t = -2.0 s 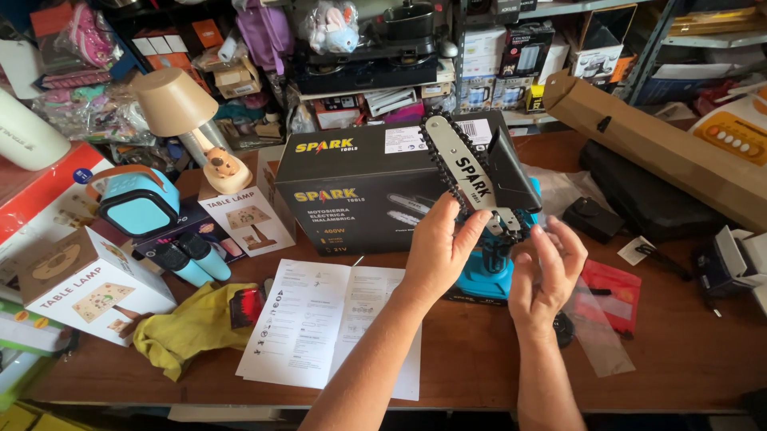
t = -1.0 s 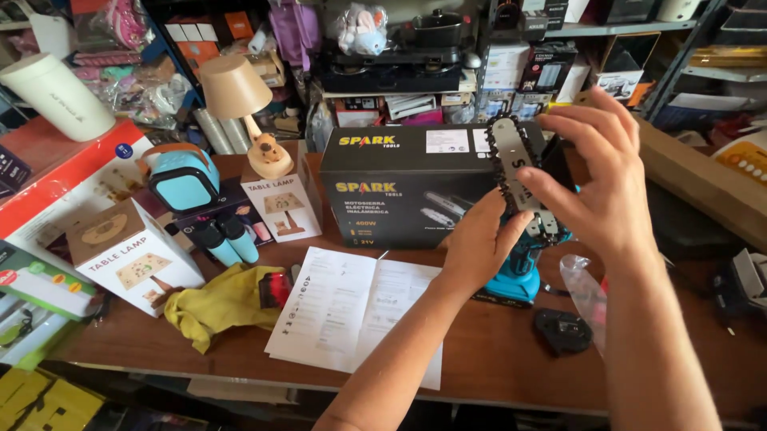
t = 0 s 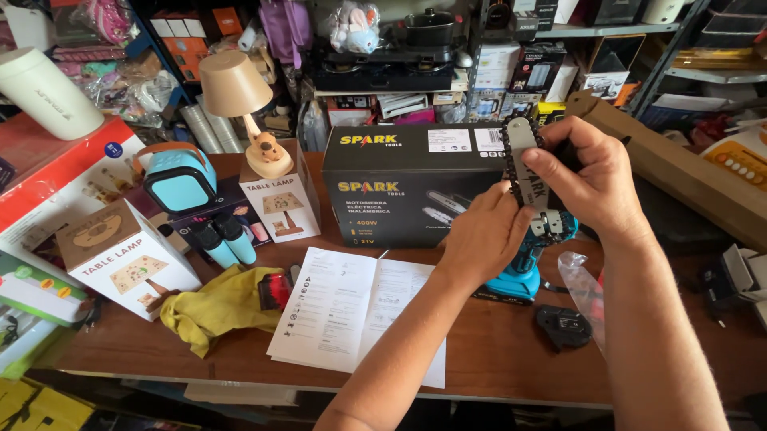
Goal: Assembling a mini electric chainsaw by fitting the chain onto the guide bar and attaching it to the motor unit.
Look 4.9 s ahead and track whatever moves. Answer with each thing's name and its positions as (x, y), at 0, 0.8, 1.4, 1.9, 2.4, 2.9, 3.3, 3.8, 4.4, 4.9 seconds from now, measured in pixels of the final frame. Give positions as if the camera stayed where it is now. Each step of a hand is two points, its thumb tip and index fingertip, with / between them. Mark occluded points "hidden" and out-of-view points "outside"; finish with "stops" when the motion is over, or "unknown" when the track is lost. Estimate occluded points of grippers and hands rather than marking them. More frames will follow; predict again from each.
left hand: (529, 211)/(516, 201) (523, 217)/(517, 212) (527, 222)/(527, 223) (527, 220)/(524, 217) (522, 214)/(516, 197) (522, 212)/(522, 203) stops

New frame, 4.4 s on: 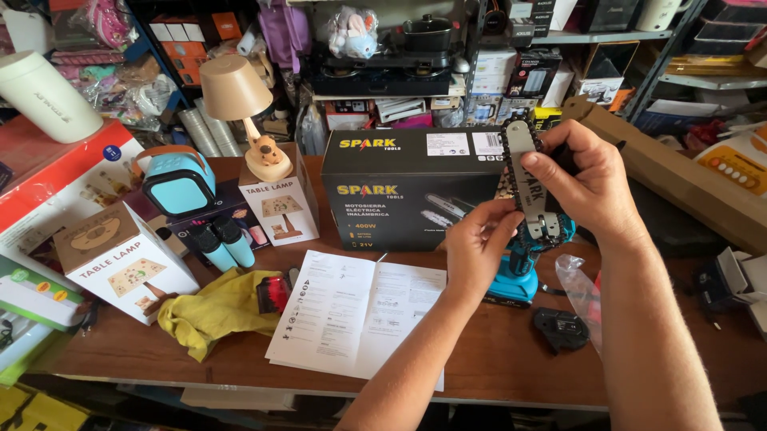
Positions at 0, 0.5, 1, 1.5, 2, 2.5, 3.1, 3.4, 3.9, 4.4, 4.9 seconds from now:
blue chainsaw motor unit: (521, 251) (522, 252) (526, 254) (529, 254) (532, 254) stops
left hand: (517, 217)/(516, 208) (518, 218)/(516, 210) (524, 226)/(515, 218) (523, 230)/(514, 219) (522, 235)/(508, 214) (529, 237)/(516, 222) (531, 234)/(522, 229) (534, 236)/(524, 231) (531, 239)/(523, 236) stops
right hand: (527, 156)/(543, 159) (527, 156)/(545, 156) (527, 156)/(535, 154) (527, 156)/(536, 155) (526, 156)/(535, 155) (527, 156)/(535, 153) (522, 161)/(531, 142) (522, 168)/(542, 120) (520, 171)/(538, 125) stops

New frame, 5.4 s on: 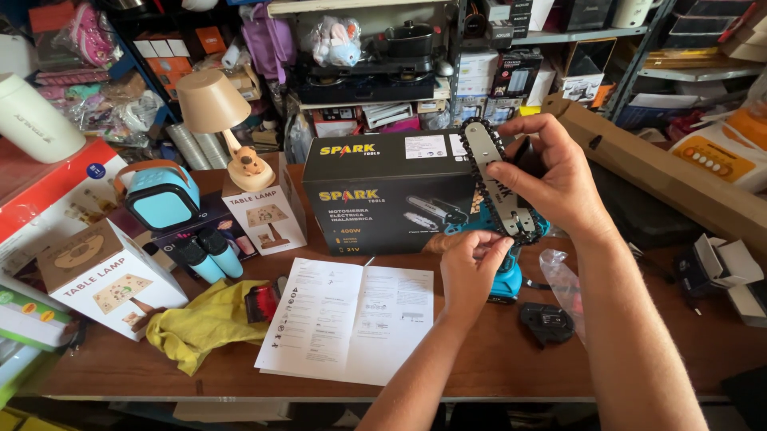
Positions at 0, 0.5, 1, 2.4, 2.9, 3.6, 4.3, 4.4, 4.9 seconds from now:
silver SPARK guide bar: (495, 178) (495, 179) (494, 177) (510, 201) stops
black saw chain: (479, 183) (479, 183) (471, 185) (485, 209) stops
blue chainsaw motor unit: (509, 253) (507, 252) (498, 243) (504, 253) (508, 251) (509, 252) (507, 251) (507, 250) (480, 252)
left hand: (509, 240)/(498, 239) (509, 241)/(498, 241) (504, 250)/(495, 250) (497, 135)/(517, 131) (512, 128)/(503, 150) (505, 141)/(506, 158) (511, 146)/(504, 159) (515, 149)/(506, 158) (513, 149)/(499, 164)
right hand: (490, 171)/(504, 130) (488, 172)/(500, 136) (487, 171)/(498, 137) (500, 172)/(516, 135) (505, 167)/(520, 132) (507, 170)/(523, 129) (506, 178)/(521, 127) (508, 181)/(524, 131) (478, 231)/(568, 170)

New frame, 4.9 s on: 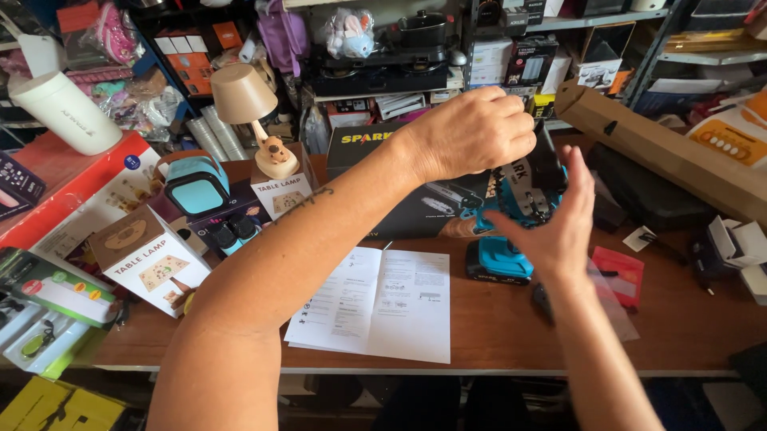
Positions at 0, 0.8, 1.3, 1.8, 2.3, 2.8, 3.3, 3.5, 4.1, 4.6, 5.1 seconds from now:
silver SPARK guide bar: (519, 176) (513, 176) (513, 175) (513, 172) (512, 171) (511, 166) (504, 152) stops
black saw chain: (499, 186) (495, 179) (496, 180) (496, 177) (496, 177) (494, 174) (488, 157) stops
left hand: (522, 129)/(509, 144) (517, 128)/(503, 144) (518, 129)/(503, 142) (518, 130)/(507, 139) (520, 130)/(511, 135) (511, 127)/(525, 124) (493, 175)/(471, 134) (503, 206)/(501, 187) (512, 190)/(506, 184) stops
right hand: (488, 212)/(578, 149) (495, 180)/(560, 154) (494, 186)/(519, 188) (501, 189)/(514, 197) (506, 189)/(516, 197) (503, 194)/(520, 195) (502, 190)/(523, 196) (503, 190)/(529, 194) (502, 193)/(533, 196) (508, 204)/(545, 205) (517, 222)/(550, 220)

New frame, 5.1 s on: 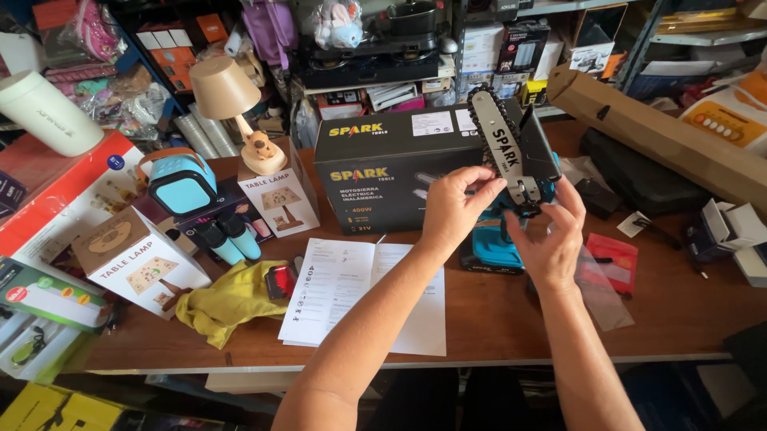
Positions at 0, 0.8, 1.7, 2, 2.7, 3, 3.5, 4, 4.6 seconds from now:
black side cover with knob: (532, 290) (547, 297) (546, 271) (533, 231) (530, 210) (529, 205) (529, 202) (532, 208) (536, 209)
left hand: (504, 183)/(496, 175) (503, 185)/(499, 181) (500, 184)/(492, 177) (500, 182)/(492, 176) (504, 184)/(496, 177) (506, 184)/(498, 178) (508, 184)/(501, 178) (513, 188)/(507, 182) (517, 190)/(518, 177)
right hand: (513, 213)/(547, 211) (541, 316)/(551, 280) (512, 286)/(571, 247) (498, 244)/(570, 220) (493, 211)/(563, 196) (495, 205)/(564, 193) (492, 203)/(566, 188) (506, 198)/(565, 196) (510, 199)/(568, 196)

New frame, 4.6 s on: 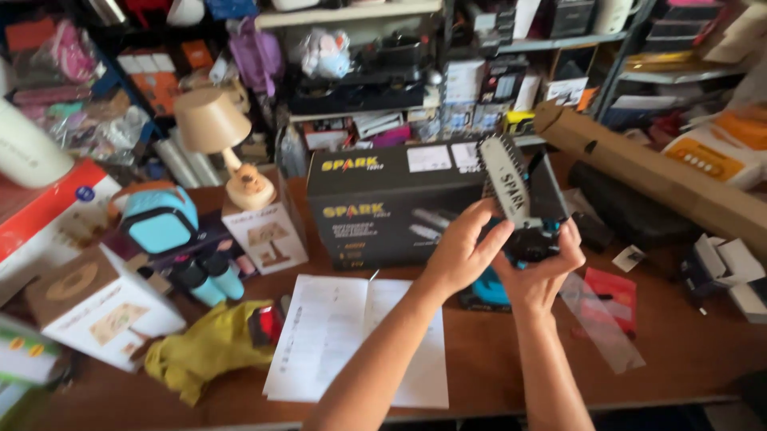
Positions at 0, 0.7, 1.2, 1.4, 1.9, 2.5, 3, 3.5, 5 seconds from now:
silver SPARK guide bar: (508, 184) (487, 188) (471, 203) (475, 204) (475, 203) (475, 206) (475, 206) (471, 206) (475, 192)
black saw chain: (491, 188) (469, 189) (455, 207) (457, 208) (457, 208) (458, 211) (458, 212) (454, 211) (461, 196)
black side cover with knob: (533, 243) (520, 244) (510, 253) stops
left hand: (514, 224)/(514, 211) (517, 245)/(493, 212) (506, 249)/(497, 212) (509, 251)/(498, 209) (508, 252)/(492, 228) (507, 257)/(492, 229) (508, 256)/(494, 225) (510, 253)/(489, 224) (501, 244)/(500, 211)
right hand: (505, 231)/(563, 230) (506, 240)/(550, 231) (498, 253)/(539, 242) (500, 256)/(543, 245) (504, 256)/(553, 232) (502, 262)/(555, 234) (499, 261)/(555, 232) (505, 257)/(550, 227) (530, 256)/(545, 228)

